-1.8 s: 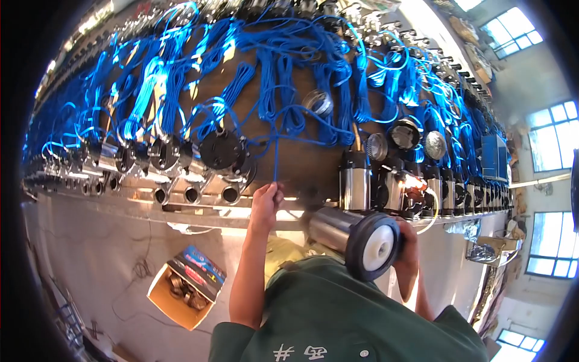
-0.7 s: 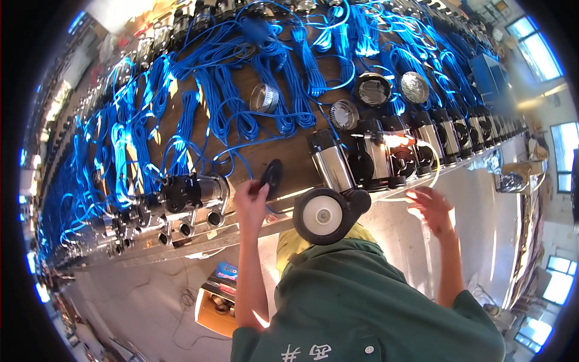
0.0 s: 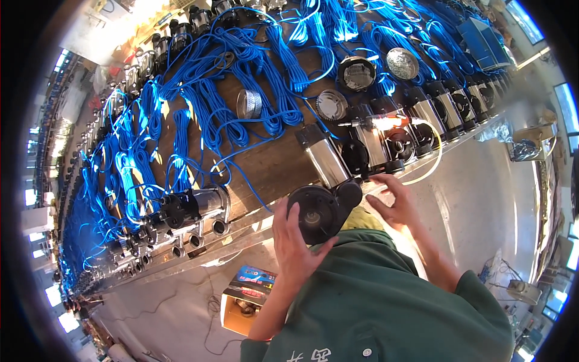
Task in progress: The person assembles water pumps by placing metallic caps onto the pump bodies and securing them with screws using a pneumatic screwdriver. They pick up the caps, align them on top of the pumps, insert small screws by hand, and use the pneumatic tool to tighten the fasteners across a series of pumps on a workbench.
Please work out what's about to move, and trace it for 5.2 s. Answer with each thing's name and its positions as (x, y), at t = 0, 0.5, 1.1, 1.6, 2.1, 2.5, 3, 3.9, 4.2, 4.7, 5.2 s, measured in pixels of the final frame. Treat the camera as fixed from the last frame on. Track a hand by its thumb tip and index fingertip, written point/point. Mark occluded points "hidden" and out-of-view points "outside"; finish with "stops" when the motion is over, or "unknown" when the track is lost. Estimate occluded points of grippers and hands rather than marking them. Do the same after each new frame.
steel water pump with black housing: (333, 205) (336, 203) (333, 204) (346, 182) (342, 177) (344, 176) (319, 207) (328, 198) stops
black round pump cover: (313, 215) (315, 214) (314, 213) (336, 191) (326, 177) (327, 182) (299, 221) (306, 215) (311, 211) (308, 213) (316, 213)
handful of small screws: hidden hidden hidden hidden hidden (407, 70) (344, 152) (340, 156) (339, 153) (337, 154) hidden
left hand: (331, 237)/(298, 205) (325, 240)/(311, 202) (330, 239)/(309, 200) (357, 219)/(313, 183) (334, 177)/(303, 163) (324, 177)/(303, 165) (295, 224)/(264, 211) (321, 236)/(277, 201) (331, 226)/(283, 198) (333, 225)/(283, 207) outside
right hand: (370, 199)/(374, 178) (355, 201)/(353, 181) (355, 201)/(354, 180) (408, 75)/(408, 69) (399, 74)/(401, 70) (405, 73)/(405, 70) (350, 152)/(346, 150) (344, 152)/(340, 146) (343, 152)/(339, 146) (340, 153)/(337, 148) (369, 137)/(365, 128)

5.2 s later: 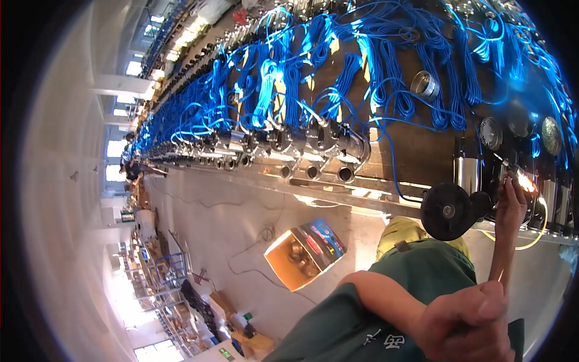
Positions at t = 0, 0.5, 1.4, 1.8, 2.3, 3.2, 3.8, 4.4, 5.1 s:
orange pneumatic screwdriver: (523, 180) (523, 180) (517, 176) (524, 180) (557, 263) hidden hidden (553, 296) hidden
left hand: (476, 314)/(450, 346) (488, 359)/outside (488, 168)/(507, 176) (489, 146)/(500, 159) (545, 130)/(543, 128) (549, 132)/(547, 133) (491, 114)/(490, 119) (551, 133)/(549, 129) (553, 132)/(548, 137)
right hand: (510, 180)/(509, 171) (512, 197)/(512, 186) (515, 159)/(508, 161) (526, 156)/(519, 159) (558, 256)/(559, 241) unknown

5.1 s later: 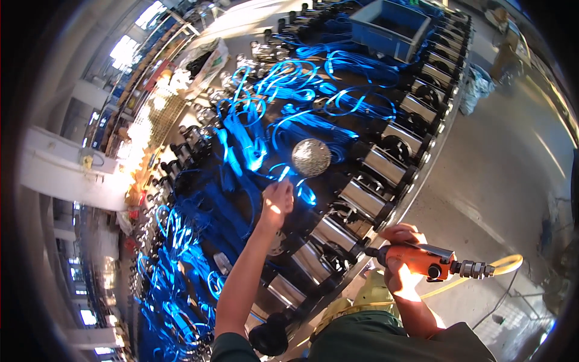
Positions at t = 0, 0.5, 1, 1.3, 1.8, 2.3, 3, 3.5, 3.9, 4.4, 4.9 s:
orange pneumatic screwdriver: (418, 261) (254, 346) outside (236, 339) (234, 332) (234, 332) outside outside outside outside outside
handful of small screws: hidden (241, 326) (233, 345) hidden hidden hidden hidden (263, 361) hidden hidden hidden
left hand: (289, 181)/(289, 192) (236, 327)/(237, 321) (229, 347)/(231, 345) (246, 329)/(253, 326) (285, 351)/(247, 337) (285, 350)/(249, 337) (256, 361)/(255, 354) (256, 361)/(262, 358) (269, 354)/(274, 350) (284, 350)/(276, 344) (267, 354)/(263, 348)
right hand: (391, 259)/(401, 232) (245, 345)/(232, 324) outside/(208, 356) (232, 339)/(217, 328) (234, 337)/(222, 330) (234, 336)/(222, 330) outside/(223, 360) outside outside/(236, 359) outside outside

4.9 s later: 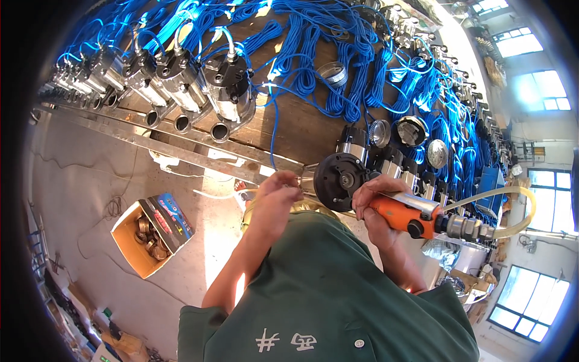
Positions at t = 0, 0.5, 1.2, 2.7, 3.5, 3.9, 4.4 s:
steel water pump with black housing: (331, 180) (331, 180) (331, 180) (331, 180) (343, 189) (336, 189) (336, 189)
orange pneumatic screwdriver: (405, 214) (433, 195) (430, 197) (451, 177) (416, 230) (427, 219) (445, 208)
handful of small screws: hidden (309, 191) (328, 180) (350, 165) hidden hidden (320, 182)
left hand: (295, 187)/(297, 175) (300, 169)/(312, 178) (323, 169)/(334, 180) (343, 158)/(349, 162) (338, 208)/(331, 191) (324, 192)/(320, 180) (313, 182)/(319, 174)
right hand: (366, 205)/(371, 188) (387, 188)/(418, 163) (390, 187)/(417, 164) (427, 173)/(437, 143) (385, 216)/(391, 205) (392, 207)/(403, 186) (411, 202)/(429, 176)

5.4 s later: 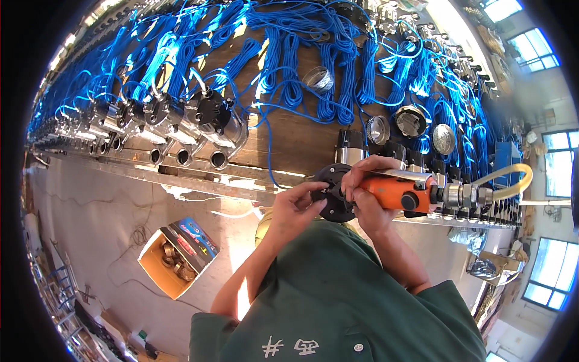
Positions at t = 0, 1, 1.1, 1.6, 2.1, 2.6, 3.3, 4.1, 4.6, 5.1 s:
orange pneumatic screwdriver: (398, 193) (409, 199) (415, 209) (461, 215) (472, 211) (452, 216) (421, 208) (462, 227) (450, 224) (450, 229)
shiny perforated metal cap: (318, 80) (318, 80) (318, 80) (318, 80) (318, 80) (318, 80) (322, 79) (383, 189) (380, 217) (366, 224)
handful of small screws: hidden (306, 182) (314, 176) (348, 180) (384, 185) hidden hidden hidden hidden hidden
left hand: (321, 205)/(324, 187) (299, 178)/(298, 180) (313, 175)/(310, 179) (345, 165)/(350, 168) (381, 179)/(383, 185) (386, 196)/(384, 194) (334, 92)/(319, 73) (382, 155)/(384, 154) (375, 231)/(387, 195) (361, 232)/(371, 220)
right hand: (355, 186)/(365, 164) (369, 194)/(380, 174) (378, 199)/(393, 181) (436, 210)/(450, 188) (452, 207)/(469, 188) (436, 206)/(448, 193) (397, 196)/(406, 186) (448, 213)/(461, 205) (440, 216)/(446, 206) (443, 220)/(447, 209)

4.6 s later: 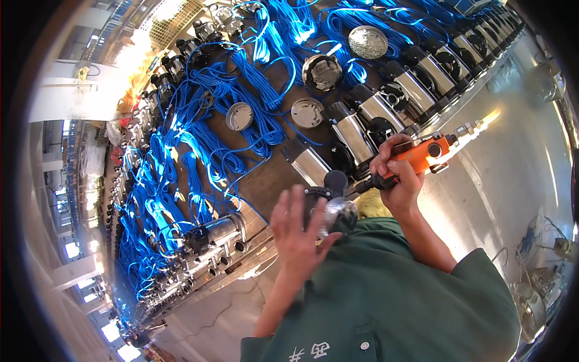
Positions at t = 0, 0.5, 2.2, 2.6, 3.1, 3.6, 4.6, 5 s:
orange pneumatic screwdriver: (416, 157) (429, 154) (420, 153) (422, 153) (434, 159) (463, 187) (459, 177) (463, 145)
shiny perforated metal cap: (337, 217) (341, 223) (316, 212) stops
left hand: (340, 233)/(316, 203) (341, 234)/(335, 223) (332, 229)/(313, 199) (332, 229)/(316, 198) (323, 188)/(296, 162) (322, 82)/(319, 81) (318, 77)/(314, 79) (288, 112)/(295, 109)
right hand: (393, 163)/(392, 142) (409, 156)/(405, 137) (405, 152)/(403, 140) (408, 152)/(405, 140) (421, 155)/(420, 144) (446, 180)/(450, 169) (445, 173)/(446, 164) (437, 143)/(440, 121)

